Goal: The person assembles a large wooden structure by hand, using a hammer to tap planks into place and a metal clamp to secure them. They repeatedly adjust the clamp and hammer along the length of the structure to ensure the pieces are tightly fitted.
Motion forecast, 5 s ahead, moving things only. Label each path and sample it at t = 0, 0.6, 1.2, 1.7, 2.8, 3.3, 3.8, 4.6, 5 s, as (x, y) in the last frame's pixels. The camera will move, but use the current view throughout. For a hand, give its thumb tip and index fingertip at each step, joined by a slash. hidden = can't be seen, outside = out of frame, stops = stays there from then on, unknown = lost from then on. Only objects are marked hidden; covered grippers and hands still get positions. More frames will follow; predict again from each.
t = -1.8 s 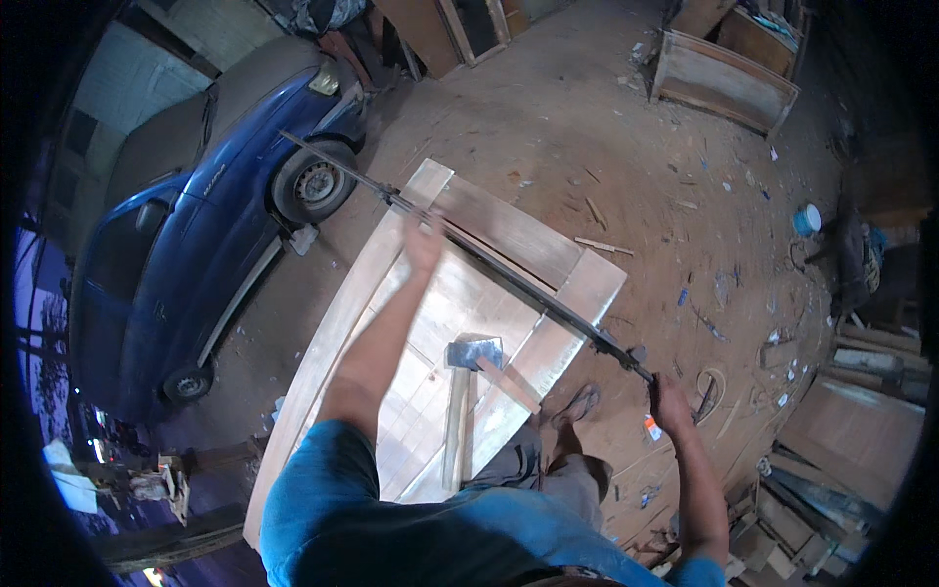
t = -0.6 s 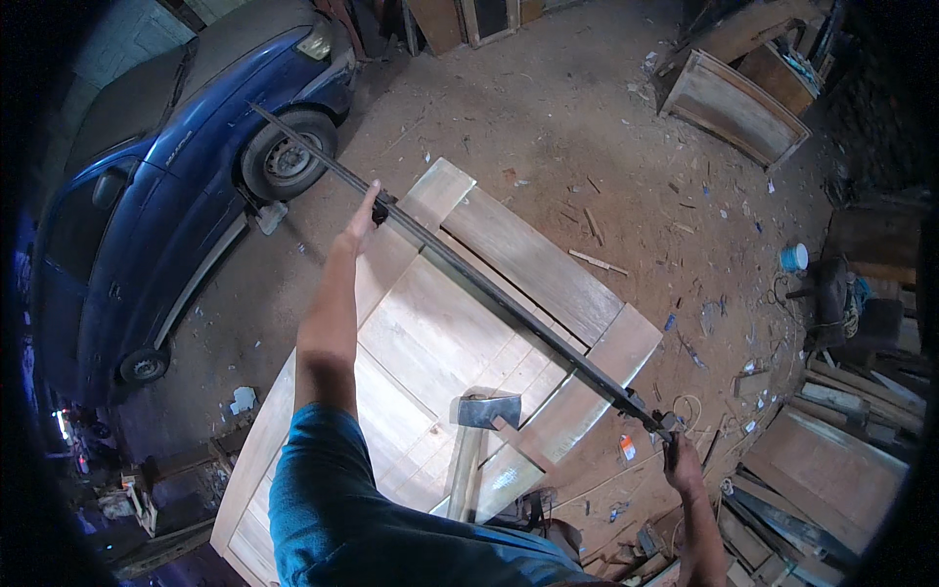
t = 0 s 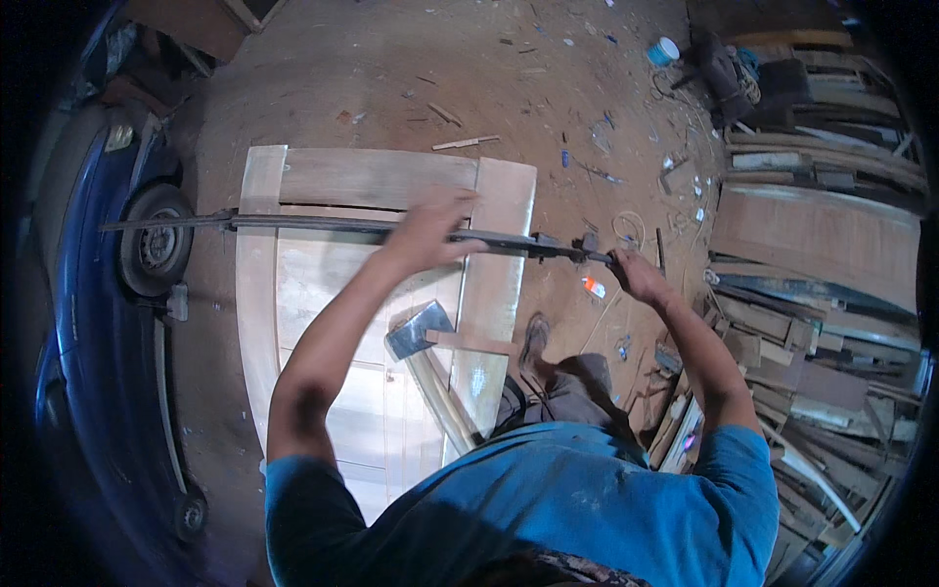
long metal bar clamp: (384, 229) (409, 231) (423, 231) (418, 231) (419, 231) (416, 228) (408, 228) (389, 228) (405, 232)
thin wooden strip: (471, 343) (471, 343) (530, 355) (534, 322) (513, 290) (523, 280) stops
left hand: (477, 247)/(474, 201) (521, 254)/(525, 227) (519, 258)/(517, 219) (520, 256)/(517, 218) (516, 258)/(520, 217) (520, 260)/(529, 220) stops
right hand: (614, 269)/(616, 260) (597, 276)/(605, 247) (529, 342)/(519, 328) (524, 326)/(515, 314) (504, 268)/(511, 266) (508, 260)/(517, 264) (509, 261)/(521, 264) (537, 294)/(545, 291) (646, 283)/(643, 257)

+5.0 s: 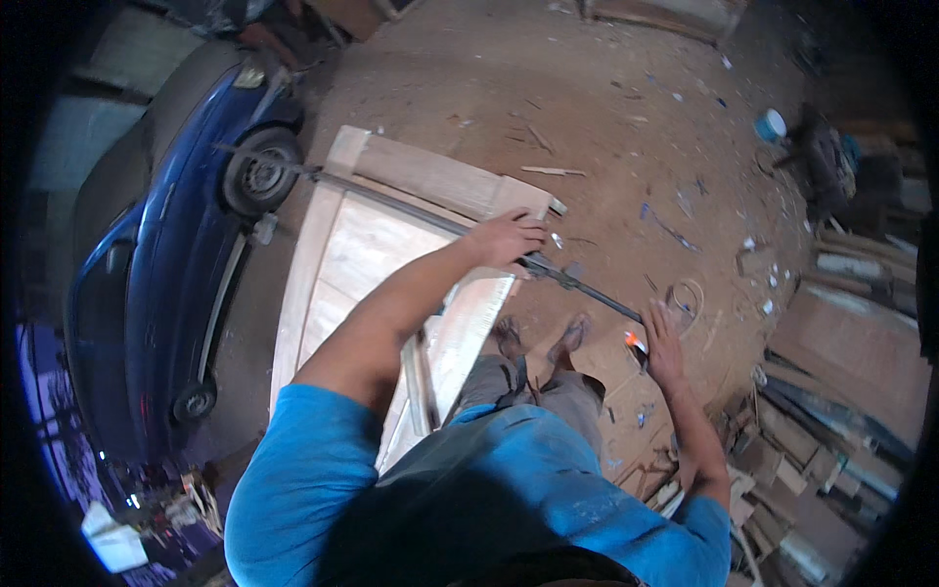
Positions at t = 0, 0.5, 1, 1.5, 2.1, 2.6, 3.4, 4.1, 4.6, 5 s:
long metal bar clamp: (437, 222) (435, 218) (439, 220) (436, 221) (445, 223) (456, 229) (451, 227) (445, 226) (453, 236) (455, 243)
wooden-handled hatchet (hammer): (415, 367) (415, 367) (415, 367) (415, 367) (415, 367) (415, 367) (408, 332) stops
left hand: (527, 279)/(542, 248) (522, 278)/(535, 246) (523, 279)/(540, 249) (521, 276)/(535, 247) (521, 276)/(537, 241) (430, 363)/(397, 360) (421, 362)/(403, 364) (431, 251)/(425, 239) (541, 175)/(516, 193) (541, 176)/(512, 189)
right hand: (648, 339)/(652, 312) (661, 301)/(638, 319) (647, 323)/(650, 313) (649, 339)/(658, 312) (647, 327)/(665, 302) (639, 305)/(635, 331) (682, 317)/(657, 323) (695, 331)/(669, 332) (689, 318)/(666, 340) (677, 312)/(655, 341)

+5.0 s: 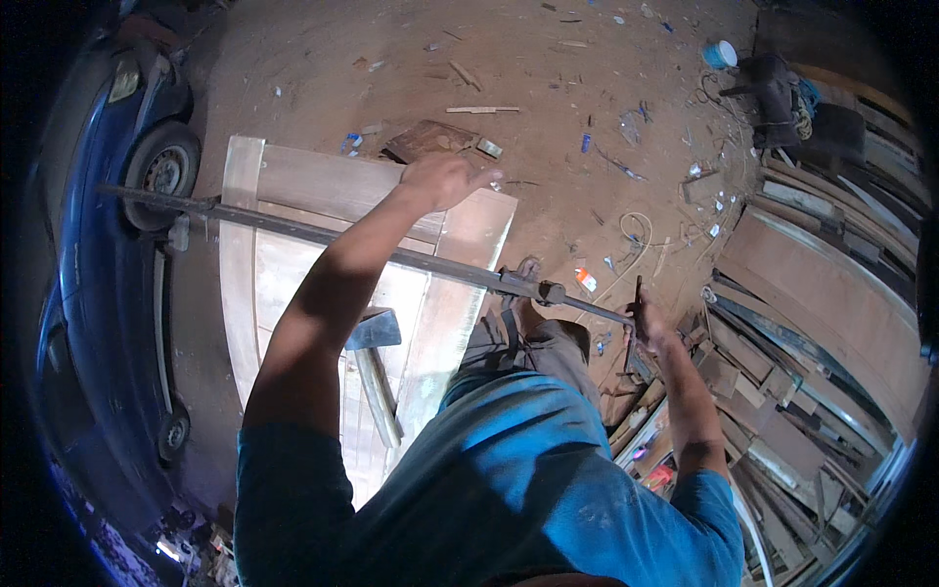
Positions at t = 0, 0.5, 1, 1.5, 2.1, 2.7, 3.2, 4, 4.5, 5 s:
long metal bar clamp: (402, 257) (405, 260) (418, 263) (439, 265) (461, 272) (464, 273) (441, 262) (450, 265) stops
left hand: (502, 174)/(460, 182) (494, 167)/(453, 182) (487, 171)/(455, 172) (518, 256)/(488, 240) (523, 260)/(489, 238) (515, 266)/(490, 248) (518, 269)/(493, 248) (521, 268)/(495, 244) (517, 262)/(494, 242) (511, 257)/(485, 237)
right hand: (645, 288)/(622, 314) (608, 330)/(619, 314) (635, 308)/(638, 300) (637, 265)/(621, 281) (633, 359)/(629, 346) (658, 289)/(636, 298) (589, 353)/(571, 354) (473, 295)/(466, 294) (490, 312)/(485, 314) (650, 325)/(663, 303)

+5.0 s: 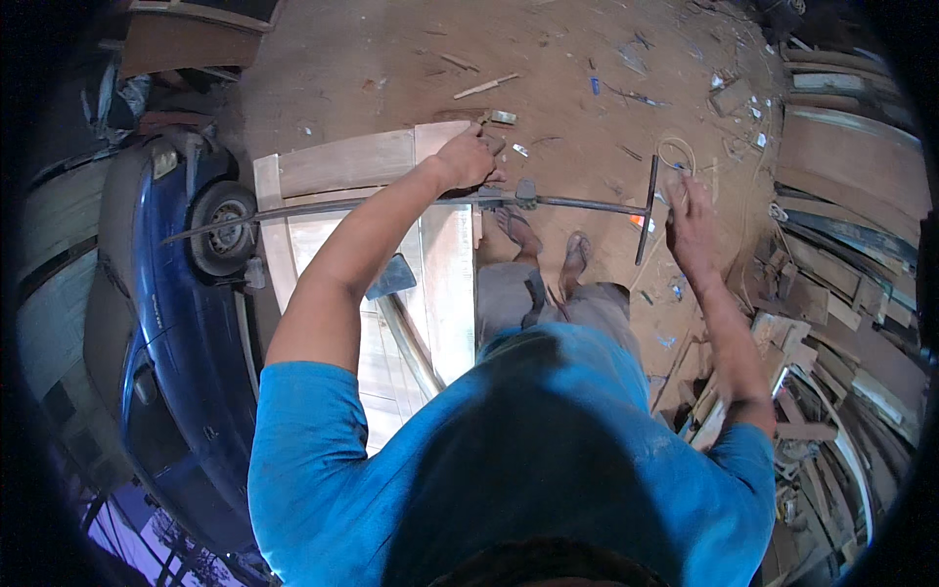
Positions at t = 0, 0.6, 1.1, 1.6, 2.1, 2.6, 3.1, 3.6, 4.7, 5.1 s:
long metal bar clamp: (437, 200) (395, 204) (400, 204) (401, 202) (392, 186) (344, 215) stops
wooden-handled hatchet (hammer): (398, 318) (398, 318) (393, 317) (393, 315) (424, 316) (436, 180) (366, 135) (396, 96) outside outside
left hand: (500, 184)/(474, 175) (507, 167)/(496, 159) (415, 318)/(387, 321) (416, 329)/(398, 334) (450, 332)/(430, 335) (466, 235)/(456, 221) (338, 240)/(321, 239) (336, 241)/(322, 241) (348, 235)/(329, 236) (348, 233)/(328, 234)
right hand: (673, 214)/(671, 181) (632, 177)/(626, 216) (620, 215)/(621, 194) (644, 182)/(636, 189) (638, 153)/(625, 184) (432, 198)/(440, 193) (390, 157)/(398, 145) (409, 107)/(424, 102) outside outside

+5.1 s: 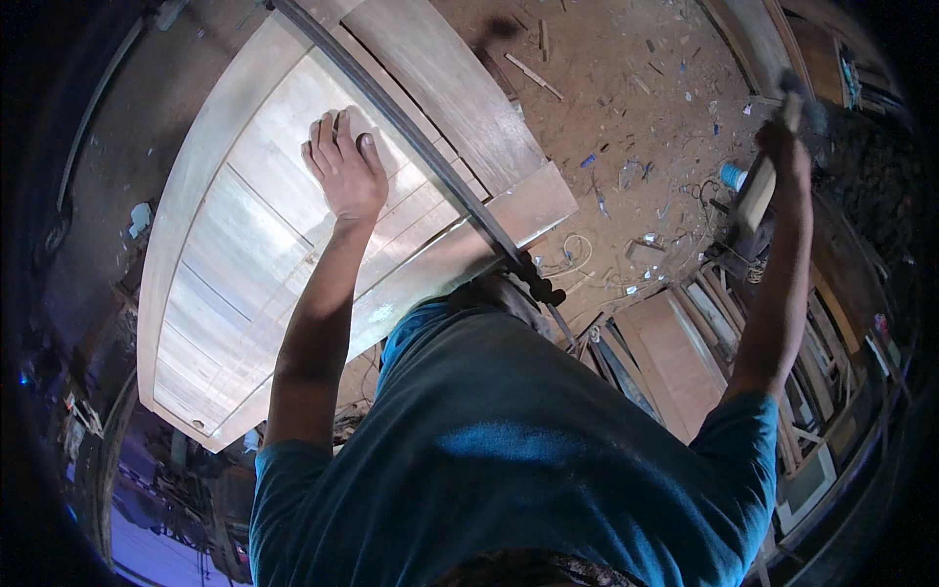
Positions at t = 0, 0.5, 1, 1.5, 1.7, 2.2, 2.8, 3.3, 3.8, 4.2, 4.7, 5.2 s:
wooden-handled hatchet (hammer): (781, 139) (684, 162) (595, 169) (581, 181) (598, 156) (597, 129) (544, 52) (508, 27) (493, 203) (485, 333) (385, 341) (314, 389)
left hand: (372, 134)/(348, 109) (390, 165)/(363, 140) (421, 200)/(394, 167) (421, 204)/(395, 171) (417, 205)/(393, 172) (274, 250)/(241, 247) (250, 298)/(229, 307) (242, 297)/(220, 309) (322, 296)/(289, 284) (288, 363)/(266, 348) (288, 362)/(266, 347) (244, 394)/(222, 383)
right hand: (768, 129)/(759, 130) (674, 173)/(669, 172) (600, 205)/(599, 189) (626, 188)/(629, 183) (604, 197)/(606, 192) (594, 160)/(599, 163) (530, 70)/(536, 74) (520, 62)/(530, 26) (485, 247)/(493, 228) (474, 353)/(485, 345) (389, 360)/(397, 341) (315, 400)/(319, 384)

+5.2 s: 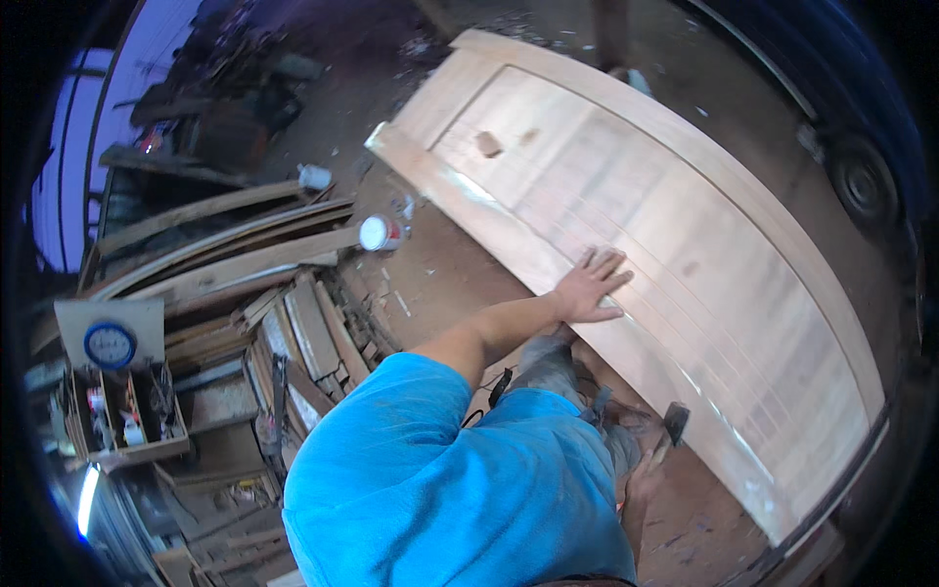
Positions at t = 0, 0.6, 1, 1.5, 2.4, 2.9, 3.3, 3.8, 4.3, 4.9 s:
wooden-handled hatchet (hammer): (662, 446) (628, 384) (634, 483) (628, 439) (768, 361) (818, 147) (768, 134) (716, 124) (649, 87) (723, 150)
left hand: (618, 315)/(627, 272) (581, 281)/(585, 232) (580, 280)/(584, 233) (578, 278)/(583, 233) (648, 238)/(646, 203) (663, 214)/(654, 180) (667, 219)/(657, 185) (634, 189)/(625, 161) (577, 145)/(564, 122) (575, 143)/(562, 120)
right hand: (651, 450)/(664, 449) (616, 394)/(622, 400) (646, 466)/(630, 471) (653, 458)/(640, 461) (754, 392)/(762, 387) (815, 179)/(823, 182) (779, 156)/(784, 155) (731, 140)/(733, 139) (661, 101)/(668, 102) (727, 176)/(730, 172)

